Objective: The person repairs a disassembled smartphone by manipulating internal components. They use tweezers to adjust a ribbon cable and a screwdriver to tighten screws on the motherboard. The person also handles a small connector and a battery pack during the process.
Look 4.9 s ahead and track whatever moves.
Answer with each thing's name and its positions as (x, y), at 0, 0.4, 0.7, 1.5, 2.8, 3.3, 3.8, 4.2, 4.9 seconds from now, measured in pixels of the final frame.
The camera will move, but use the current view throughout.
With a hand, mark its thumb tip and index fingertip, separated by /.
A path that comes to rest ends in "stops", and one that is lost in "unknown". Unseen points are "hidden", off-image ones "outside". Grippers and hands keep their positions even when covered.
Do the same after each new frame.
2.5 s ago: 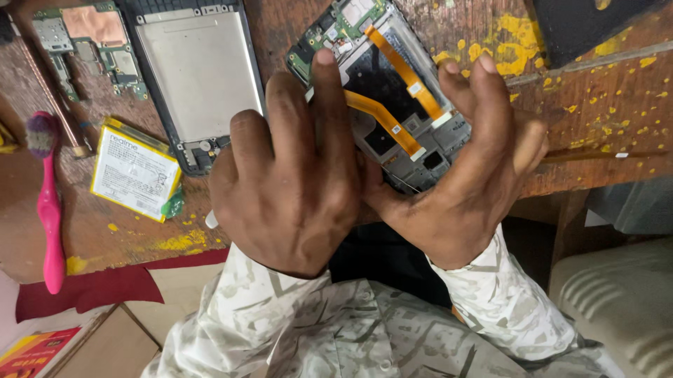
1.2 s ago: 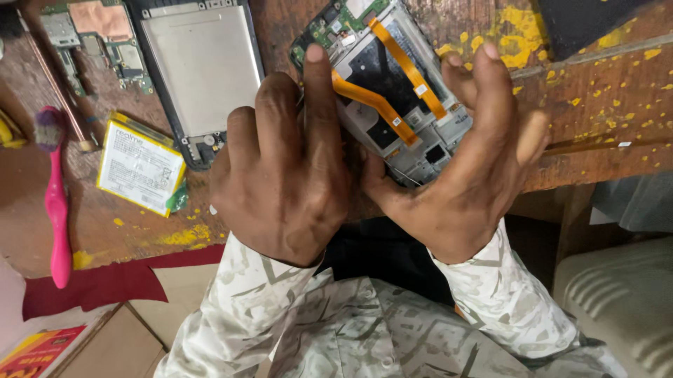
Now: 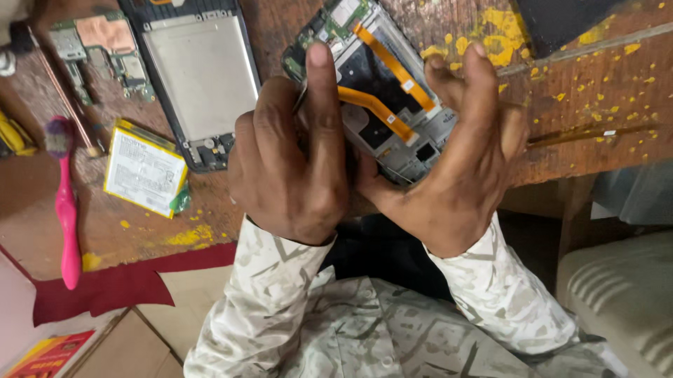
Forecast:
phone chassis with orange ribbon cables: (376, 89) (379, 91) (381, 87) (389, 74) (398, 77) (379, 56) (373, 59) (378, 61) (388, 58)
metal tweezers: (299, 102) (228, 207) (303, 102) (251, 212) hidden (166, 127) (166, 127) (157, 123) (165, 110)
left hand: (294, 122)/(310, 60) (314, 123)/(315, 65) (320, 132)/(307, 61) (338, 106)/(330, 35) (320, 95)/(309, 40) (302, 78)/(299, 25) (297, 60)/(294, 27) (299, 55)/(296, 20) (316, 83)/(311, 18)
right hand: (354, 152)/(479, 66) (360, 154)/(490, 64) (358, 155)/(493, 57) (350, 147)/(500, 41) (370, 163)/(495, 29) (406, 103)/outside (403, 27)/outside (396, 50)/outside (404, 32)/outside

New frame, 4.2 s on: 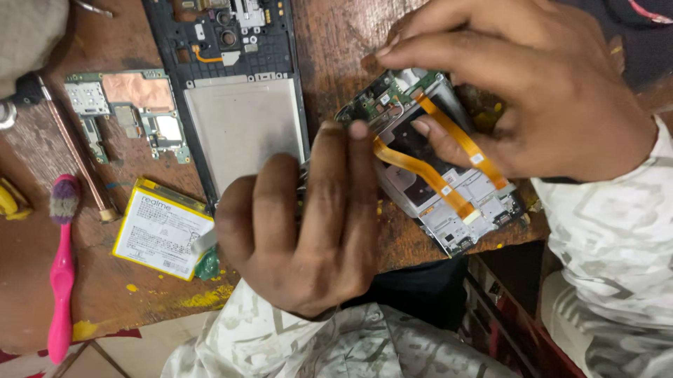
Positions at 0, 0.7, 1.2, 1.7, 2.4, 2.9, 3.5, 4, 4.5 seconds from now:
phone chassis with orange ribbon cables: (431, 155) (440, 152) (449, 154) (450, 153) (465, 159) (461, 169) (459, 175) (461, 171) (466, 167)
metal tweezers: (204, 242) (224, 238) (241, 236) (252, 258) (295, 285) (336, 302) (333, 284) (322, 291) (234, 240)
left hand: (353, 154)/(352, 120) (369, 179)/(369, 120) (367, 161)/(375, 110) (378, 163)/(379, 107) (404, 158)/(404, 110) (397, 165)/(401, 114) (384, 153)/(383, 114) (386, 189)/(396, 124) (386, 164)/(386, 149)
right hand: (432, 128)/(395, 57) (442, 113)/(396, 60) (432, 119)/(408, 57) (432, 121)/(416, 55) (450, 116)/(446, 50) (451, 118)/(445, 63) (459, 106)/(462, 63) (460, 111)/(466, 58) (452, 113)/(460, 53)

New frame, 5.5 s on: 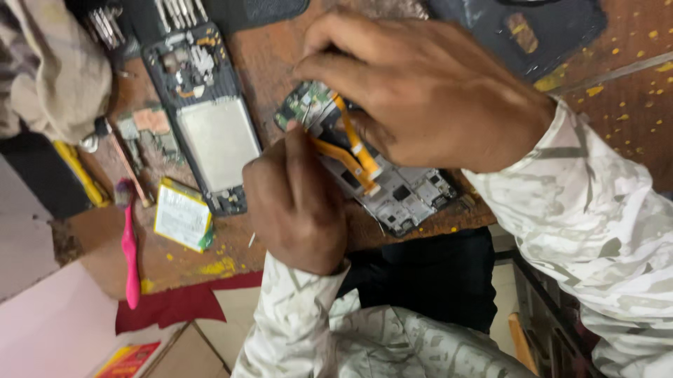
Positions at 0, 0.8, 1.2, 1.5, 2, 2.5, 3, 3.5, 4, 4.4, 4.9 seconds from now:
phone chassis with orange ribbon cables: (363, 155) (353, 147) (335, 146) (338, 145) (349, 149) (331, 148) (330, 144) (331, 139) (330, 137) (330, 141) (344, 160)
metal tweezers: (252, 239) (266, 135) (251, 140) (254, 135) hidden hidden hidden hidden (179, 214) (187, 214) (180, 226)
left hand: (300, 150)/(292, 114) (288, 149)/(251, 118) (268, 130)/(259, 122) (271, 122)/(262, 113) (283, 171)/(257, 128) (287, 182)/(274, 124) (278, 171)/(268, 115) (255, 161)/(267, 113) (278, 163)/(258, 108) (280, 174)/(263, 113) (272, 164)/(258, 113)
right hand: (347, 93)/(303, 65) (350, 116)/(310, 76) (359, 114)/(305, 77) (355, 112)/(303, 83) (356, 119)/(307, 74) (358, 152)/(302, 78) (381, 138)/(304, 73) (376, 139)/(337, 109) (384, 126)/(330, 101) (364, 130)/(325, 90) (357, 126)/(297, 61)

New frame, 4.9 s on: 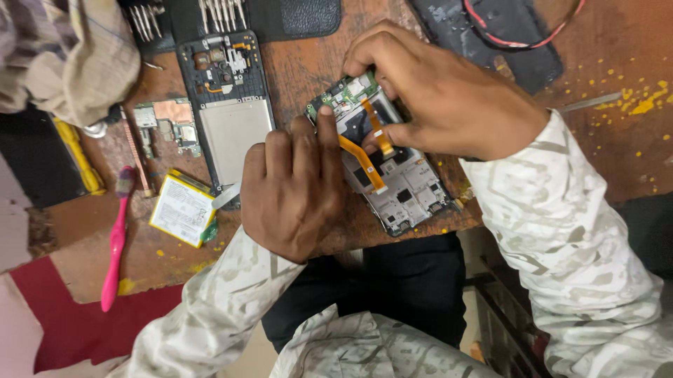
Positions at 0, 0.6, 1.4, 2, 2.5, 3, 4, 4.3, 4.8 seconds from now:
phone chassis with orange ribbon cables: (379, 152) (374, 156) (372, 179) (374, 176) (366, 181) (340, 181) (313, 215) (312, 210) (328, 173)
metal tweezers: (227, 195) (236, 197) (289, 189) (313, 179) (267, 212) (240, 316) (155, 211) (126, 175) (126, 175)
small metal screwdriver bit: (154, 65) (154, 65) (154, 65) (154, 65) (154, 65) (154, 65) hidden hidden (334, 194)
left hand: (316, 152)/(319, 105) (315, 151)/(319, 112) (280, 217)/(254, 198) (298, 215)/(290, 202) (264, 252)/(269, 237) (247, 301)/(243, 277) (142, 106)/(129, 100) (160, 95)/(142, 83) (324, 208)/(324, 189)
right hand: (387, 130)/(358, 70) (375, 135)/(354, 64) (364, 154)/(339, 112) (363, 147)/(356, 79) (409, 257)/(401, 242) (344, 251)/(342, 248) (336, 225)/(379, 159) (333, 228)/(372, 158) (339, 210)/(357, 171)

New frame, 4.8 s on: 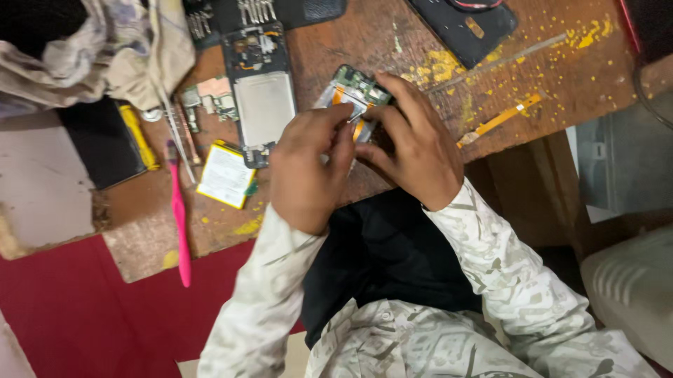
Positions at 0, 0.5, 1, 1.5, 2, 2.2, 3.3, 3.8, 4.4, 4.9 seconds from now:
phone chassis with orange ribbon cables: (347, 113) (354, 127) (354, 135) (358, 137) (362, 134) (362, 135) (350, 129) stops
small metal screwdriver bit: (353, 119) hidden hidden hidden hidden hidden (336, 117) hidden hidden hidden
left hand: (345, 131)/(344, 112) (346, 114)/(349, 100) (345, 115)/(350, 98) (344, 114)/(344, 102) (348, 121)/(354, 90) (348, 121)/(354, 92) (336, 127)/(335, 105) (341, 121)/(339, 104) (342, 130)/(343, 95) (344, 125)/(351, 89)
right hand: (359, 150)/(372, 107) (353, 155)/(375, 111) (354, 173)/(371, 112) (355, 176)/(362, 117) (357, 176)/(365, 117) (357, 176)/(367, 118) (352, 175)/(361, 120) (351, 175)/(358, 119) (349, 173)/(361, 115) (351, 171)/(360, 114)

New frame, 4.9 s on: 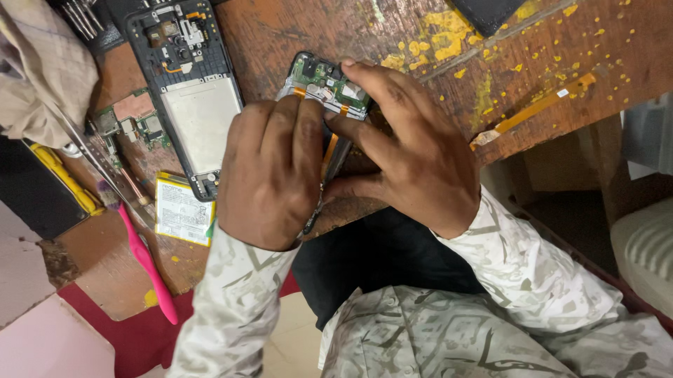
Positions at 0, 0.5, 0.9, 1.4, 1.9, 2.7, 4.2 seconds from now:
phone chassis with orange ribbon cables: (326, 136) (328, 142) (334, 142) (333, 122) (332, 120) (320, 139) (308, 152)
left hand: (313, 144)/(311, 95) (317, 132)/(311, 101) (321, 132)/(324, 86) (323, 120)/(321, 89) (314, 119)/(313, 90) (265, 151)/(252, 138) (112, 184)/(85, 188)
right hand: (333, 194)/(335, 118) (339, 193)/(336, 117) (342, 194)/(335, 111) (349, 185)/(338, 110) (347, 184)/(339, 110) (338, 189)/(339, 106) (350, 188)/(340, 118)

